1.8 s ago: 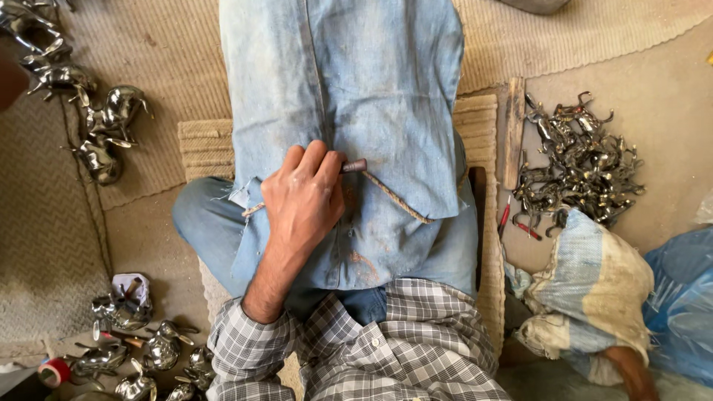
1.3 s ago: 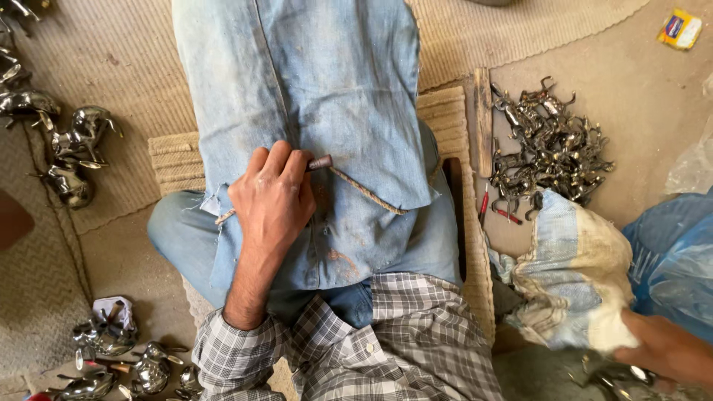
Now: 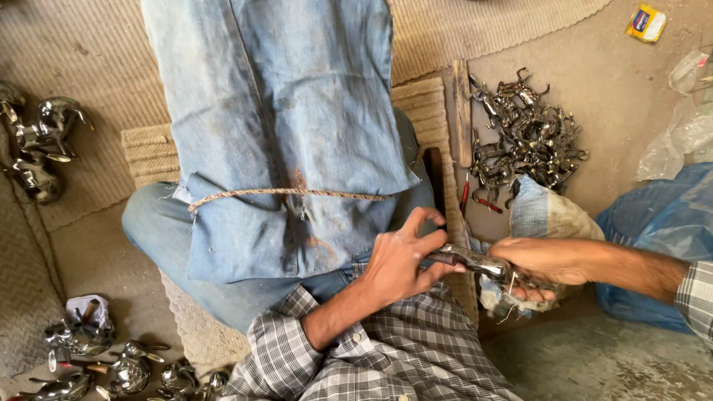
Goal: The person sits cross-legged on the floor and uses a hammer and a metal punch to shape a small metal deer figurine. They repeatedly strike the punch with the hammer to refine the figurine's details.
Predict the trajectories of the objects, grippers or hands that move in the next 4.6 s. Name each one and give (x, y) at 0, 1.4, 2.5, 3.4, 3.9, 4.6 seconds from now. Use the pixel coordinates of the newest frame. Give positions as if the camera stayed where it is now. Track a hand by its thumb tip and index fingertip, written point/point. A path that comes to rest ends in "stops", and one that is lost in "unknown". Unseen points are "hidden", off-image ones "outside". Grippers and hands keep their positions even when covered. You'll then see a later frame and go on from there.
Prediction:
metal punch with red band: hidden (301, 219) (254, 208) (226, 148) (263, 136) (259, 138)
metal deer figurine: (481, 265) (362, 186) (283, 182) (276, 181) (267, 188) (251, 186)
dark wooden mallet bar: hidden hidden hidden hidden (503, 150) (483, 116)
thin twisted rope: (290, 192) (290, 192) (293, 207) (299, 222) stops
left hand: (458, 270)/(438, 245) (283, 217)/(281, 187) (266, 212)/(256, 205) (249, 162)/(211, 131) (275, 160)/(264, 105) (264, 162)/(271, 109)
right hand: (492, 253)/(495, 275) (389, 160)/(371, 162) (330, 207)/(321, 193) (446, 236)/(443, 216) (493, 191)/(498, 136) (464, 143)/(465, 125)

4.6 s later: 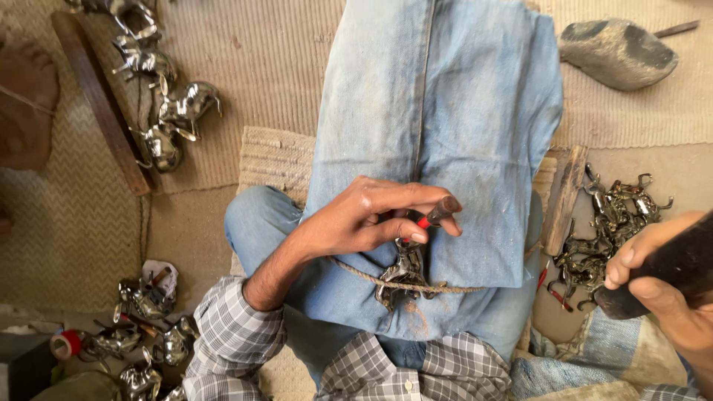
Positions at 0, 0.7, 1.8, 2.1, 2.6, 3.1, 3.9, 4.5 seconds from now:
metal punch with red band: (431, 217) (427, 219) (387, 201) (385, 207) (395, 212) (405, 217) (450, 224) (461, 229)
dark wooden mallet bar: (666, 265) (522, 200) (510, 179) (506, 154) (476, 192) (503, 193) (568, 200) (542, 250)
left hand: (425, 240)/(456, 197) (423, 235)/(442, 195) (403, 216)/(387, 174) (400, 219)/(377, 186) (396, 233)/(375, 216) (414, 225)/(403, 187) (433, 242)/(465, 204) (449, 253)/(489, 224)
right hand: (632, 282)/(636, 263) (578, 246)/(547, 173) (578, 216)/(531, 146) (582, 186)/(537, 128) (569, 214)/(506, 164) (592, 218)/(525, 162) (563, 268)/(582, 183) (531, 295)/(566, 240)

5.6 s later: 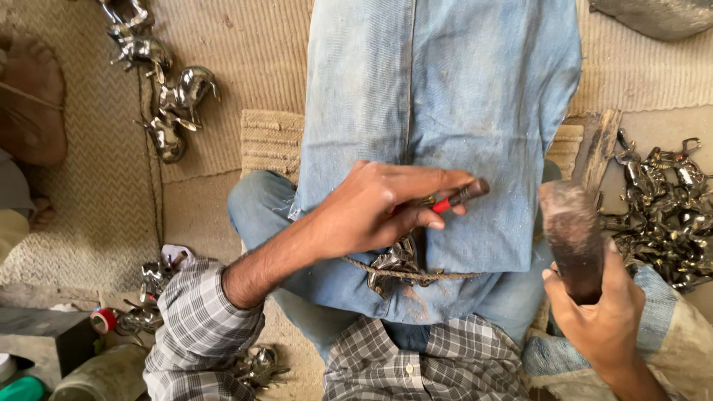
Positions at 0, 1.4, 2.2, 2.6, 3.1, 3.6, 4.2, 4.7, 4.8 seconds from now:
metal punch with red band: (452, 200) (433, 210) (371, 198) (382, 209) (419, 182) (441, 193) (458, 206) (460, 200) (460, 197)
metal deer figurine: (398, 254) (402, 252) (403, 234) (404, 237) (406, 240) (407, 247) (408, 251) (412, 247) (411, 247)
dark wooden mallet bar: (575, 239) (531, 208) (494, 144) (463, 163) (547, 124) (590, 145) (628, 184) (556, 207) (576, 204)
left hand: (440, 226)/(475, 179) (418, 222)/(451, 182) (394, 209)/(362, 179) (395, 210)/(366, 195) (420, 200)/(416, 159) (432, 215)/(446, 168) (444, 225)/(481, 181) (446, 221)/(483, 174) (445, 220)/(482, 173)
right hand: (548, 272)/(608, 232) (579, 243)/(579, 199) (597, 164)/(522, 122) (585, 169)/(481, 129) (594, 186)/(567, 88) (583, 223)/(594, 163) (555, 257)/(592, 206) (558, 255)/(592, 199) (564, 253)/(608, 194)

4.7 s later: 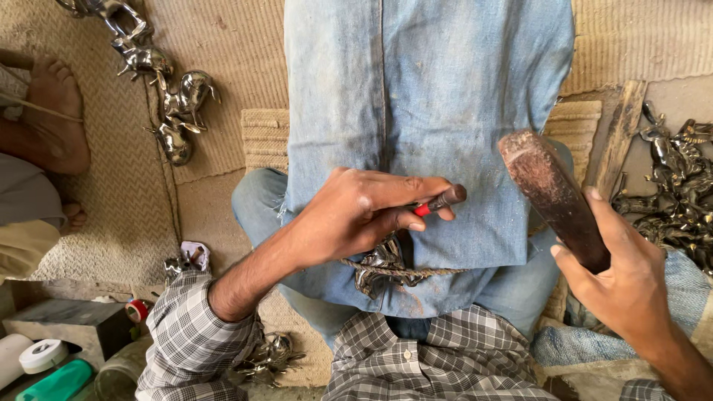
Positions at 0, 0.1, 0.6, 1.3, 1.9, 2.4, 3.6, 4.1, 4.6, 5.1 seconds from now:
metal punch with red band: (433, 205) (434, 203) (428, 197) (377, 192) (369, 191) (339, 223) hidden (388, 233) (385, 231) (400, 231)
metal deer figurine: (385, 254) (385, 254) (383, 258) (387, 243) (382, 246) (382, 255) (389, 266) (388, 272) stops
dark wooden mallet bar: (555, 200) (576, 198) (527, 190) (547, 79) (509, 156) (552, 179) (459, 225) (509, 222) (589, 190) (529, 215)
left hand: (421, 226)/(455, 178) (421, 225)/(454, 178) (414, 216)/(447, 169) (393, 205)/(371, 168) (386, 209)/(372, 170) (360, 230)/(319, 207) (372, 239)/(335, 226) (391, 233)/(381, 214) (392, 235)/(380, 216) (403, 240)/(399, 217)
right hand: (559, 251)/(593, 192) (563, 250)/(610, 187) (568, 238)/(556, 171) (583, 161)/(592, 100) (574, 201)/(527, 119) (544, 258)/(571, 166) (583, 245)/(506, 225) (608, 251)/(542, 212) (601, 233)/(587, 194) (598, 252)/(576, 213)

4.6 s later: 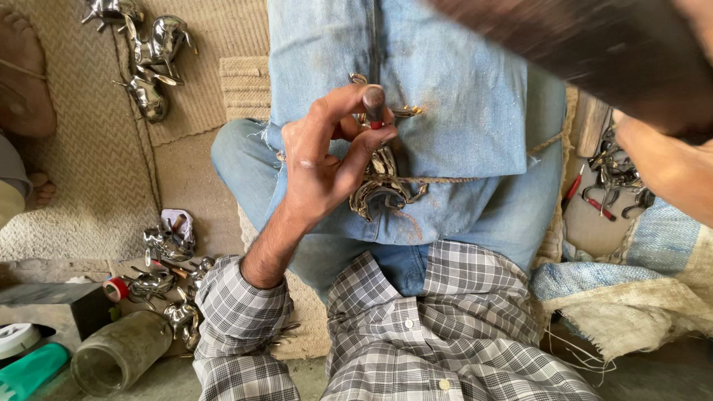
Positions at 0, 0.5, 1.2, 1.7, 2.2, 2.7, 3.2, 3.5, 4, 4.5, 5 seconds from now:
metal punch with red band: (375, 114) (391, 113) (409, 128) (436, 122) (446, 129) (322, 115) (334, 118) (348, 130) (347, 127) (348, 140) (347, 142)
metal deer figurine: (382, 163) (384, 165) (385, 170) (383, 176) (385, 177) (375, 146) (372, 151) (372, 158) (372, 160) (371, 166) (382, 174)
dark wooden mallet bar: (590, 50) (530, 73) (589, 88) (545, 121) (597, 129) (558, 118) (473, 39) (462, 68) (508, 39) (509, 75) (467, 99)
left hand: (383, 126)/(369, 86) (395, 130)/(390, 89) (397, 139)/(411, 111) (421, 140)/(451, 95) (425, 152)/(471, 106) (342, 125)/(299, 88) (355, 132)/(319, 100) (361, 133)/(327, 110) (364, 137)/(334, 111) (370, 141)/(354, 127) (366, 150)/(343, 142)
right hand: (604, 101)/(589, 51) (604, 113)/(584, 35) (608, 159)/(633, 129) (565, 182)/(593, 114) (538, 200)/(594, 128) (562, 167)/(605, 93) (602, 62)/(509, 3) (564, 90)/(485, 40) (622, 101)/(558, 74) (622, 104)/(568, 73) (559, 118)/(501, 61)

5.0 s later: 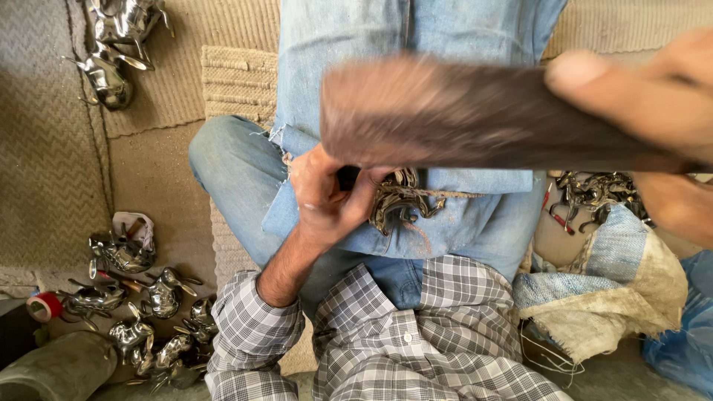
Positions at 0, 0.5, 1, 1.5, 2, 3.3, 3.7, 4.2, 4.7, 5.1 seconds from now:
metal punch with red band: (373, 152) (370, 154) (382, 154) (422, 157) (465, 159) (408, 124) (418, 123) (395, 132) (373, 144) (386, 145)
metal deer figurine: (401, 187) (404, 179) (408, 172) (412, 183) (416, 188) (414, 164) stops
dark wooden mallet bar: (501, 118) (514, 111) (543, 76) (521, 134) (607, 139) (562, 127) (603, 62) (513, 69) (483, 90) (484, 91)
left hand: (383, 161)/(365, 151) (393, 156)/(378, 147) (396, 160)/(381, 146) (407, 161)/(414, 139) (428, 171)/(492, 138) (411, 142)/(412, 83) (419, 142)/(427, 87) (405, 146)/(397, 106) (395, 157)/(353, 120) (401, 153)/(368, 118)
right hand: (592, 144)/(544, 85) (623, 124)/(561, 94) (636, 139)/(596, 97) (612, 154)/(583, 115) (556, 199)/(606, 154) (589, 164)/(623, 108) (593, 139)/(594, 107) (585, 111)/(557, 39) (588, 96)/(511, 57) (609, 92)/(537, 59)

